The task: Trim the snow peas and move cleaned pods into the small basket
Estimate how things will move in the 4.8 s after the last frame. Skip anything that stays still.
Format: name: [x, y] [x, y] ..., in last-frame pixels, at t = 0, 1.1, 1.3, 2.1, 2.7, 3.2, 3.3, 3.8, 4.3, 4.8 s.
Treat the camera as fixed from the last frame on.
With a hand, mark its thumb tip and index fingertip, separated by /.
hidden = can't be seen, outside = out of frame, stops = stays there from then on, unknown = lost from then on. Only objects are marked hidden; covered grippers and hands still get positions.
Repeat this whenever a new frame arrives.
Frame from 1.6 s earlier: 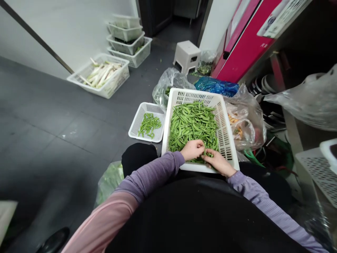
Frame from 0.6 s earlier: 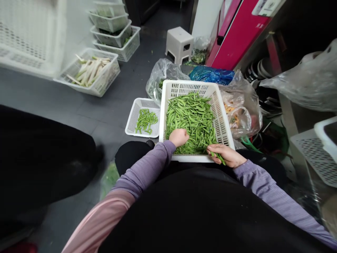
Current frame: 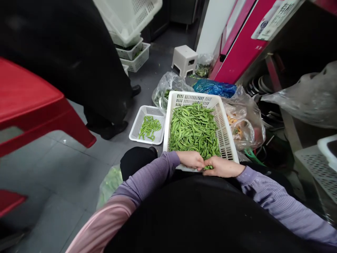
handful of green snow pea pods: [208, 167] [205, 149] [204, 155] [226, 148] [213, 152] [203, 158] [203, 160] [239, 145] [211, 150] [210, 144]
left hand: [203, 167]/[199, 170] [198, 148]/[196, 152] [200, 152]/[200, 156] [188, 155]/[189, 157] [200, 156]/[202, 160] [198, 161]/[195, 163] [200, 160]/[197, 162] [191, 158]/[192, 159] [188, 158]/[187, 158] [192, 158]/[192, 158]

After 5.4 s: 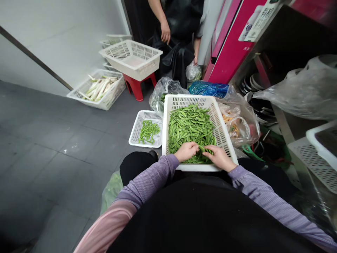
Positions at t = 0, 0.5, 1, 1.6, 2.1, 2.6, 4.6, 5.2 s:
handful of green snow pea pods: [205, 150] [206, 150] [205, 152] [204, 154] [220, 145] [210, 145] [204, 151] [205, 154]
left hand: [198, 147]/[198, 153] [197, 149]/[199, 152] [197, 150]/[198, 152] [197, 155]/[196, 158] [190, 157]/[191, 159] [198, 149]/[202, 153] [198, 154]/[199, 156] [198, 155]/[197, 156]
right hand: [203, 152]/[202, 150] [205, 151]/[203, 149] [206, 152]/[202, 149] [200, 155]/[197, 153] [213, 140]/[214, 140] [210, 141]/[211, 142] unknown

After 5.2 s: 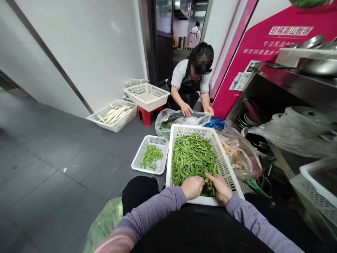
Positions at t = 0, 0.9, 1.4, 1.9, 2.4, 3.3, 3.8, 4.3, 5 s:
handful of green snow pea pods: [210, 184] [213, 190] [220, 198] [210, 192] [235, 177] [220, 179] hidden hidden hidden
left hand: [203, 184]/[202, 186] [197, 179]/[197, 182] [205, 192]/[206, 190] [202, 193]/[199, 197] [201, 190]/[200, 193] unknown
right hand: [202, 173]/[209, 175] [203, 180]/[207, 181] [208, 194]/[212, 193] [205, 197]/[206, 196] [228, 165]/[231, 169] [215, 171]/[216, 168] unknown

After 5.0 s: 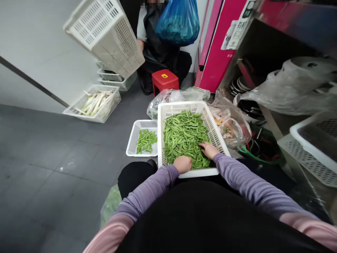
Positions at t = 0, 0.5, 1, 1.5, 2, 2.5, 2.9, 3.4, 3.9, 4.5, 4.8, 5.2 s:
handful of green snow pea pods: hidden [204, 149] [198, 151] [197, 157] [195, 159] [195, 155] [198, 151] [200, 150] [198, 154] [198, 157] [199, 153] [203, 160]
left hand: [191, 162]/[191, 165] [194, 159]/[195, 161] [194, 155]/[195, 151] [197, 153]/[194, 146] [194, 152]/[192, 148] [190, 152]/[189, 148] [193, 152]/[195, 153] [198, 154]/[197, 158] [194, 156]/[195, 157] [195, 160]/[195, 161] [184, 147]/[186, 149] [193, 157]/[194, 148]
right hand: [202, 150]/[198, 146] [204, 147]/[203, 148] [200, 151]/[201, 152] [197, 152]/[200, 154] [195, 153]/[196, 154] [197, 152]/[200, 151] [202, 148]/[205, 147] [200, 148]/[202, 149] [197, 152]/[200, 152] [196, 155]/[199, 155] [198, 154]/[201, 153] [202, 157]/[206, 158]

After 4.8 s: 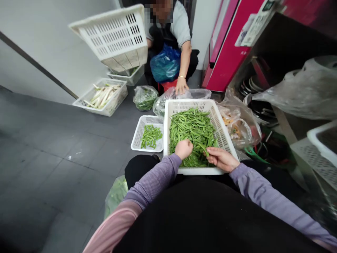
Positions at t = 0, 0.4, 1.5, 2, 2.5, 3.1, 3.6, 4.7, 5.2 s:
handful of green snow pea pods: [206, 153] [209, 160] [210, 153] [206, 156] [205, 153] [209, 160] [217, 161] [201, 154] [208, 135]
left hand: [191, 146]/[192, 148] [199, 156]/[200, 148] [201, 157]/[201, 162] [196, 143]/[197, 144] [197, 146]/[199, 150] [202, 163]/[201, 164] [187, 151]/[188, 147] [200, 150]/[199, 156] [194, 166]/[198, 162]
right hand: [206, 154]/[208, 153] [209, 157]/[213, 159] [208, 149]/[208, 152] [204, 154]/[205, 154] [202, 151]/[207, 153] [204, 155]/[210, 157] [213, 160]/[215, 160] [196, 156]/[200, 159] [206, 132]/[209, 131]

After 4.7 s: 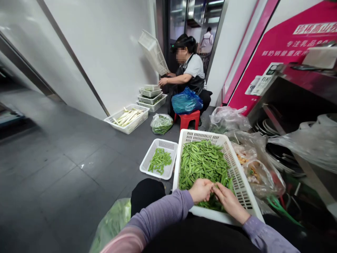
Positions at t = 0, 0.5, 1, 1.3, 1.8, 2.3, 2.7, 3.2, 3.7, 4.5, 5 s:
handful of green snow pea pods: [214, 188] [222, 168] [223, 171] [222, 191] [222, 193] [224, 196] [231, 203] [223, 202] [227, 172] [225, 199] [223, 203]
left hand: [213, 183]/[212, 190] [205, 200]/[210, 197] [208, 184]/[208, 180] [213, 194]/[215, 200] [215, 196]/[213, 199] [203, 179]/[203, 183] [214, 196]/[216, 186] [217, 202]/[216, 208] [202, 201]/[210, 200] [217, 197]/[215, 197] [216, 201]/[214, 200]
right hand: [208, 188]/[213, 193] [220, 164]/[223, 164] [216, 172]/[217, 169] [218, 189]/[219, 187] [217, 189]/[217, 187] [221, 194]/[218, 192] [228, 200]/[224, 199] [216, 206]/[221, 206] [220, 171]/[225, 174] [216, 190]/[223, 192] [213, 192]/[219, 194]

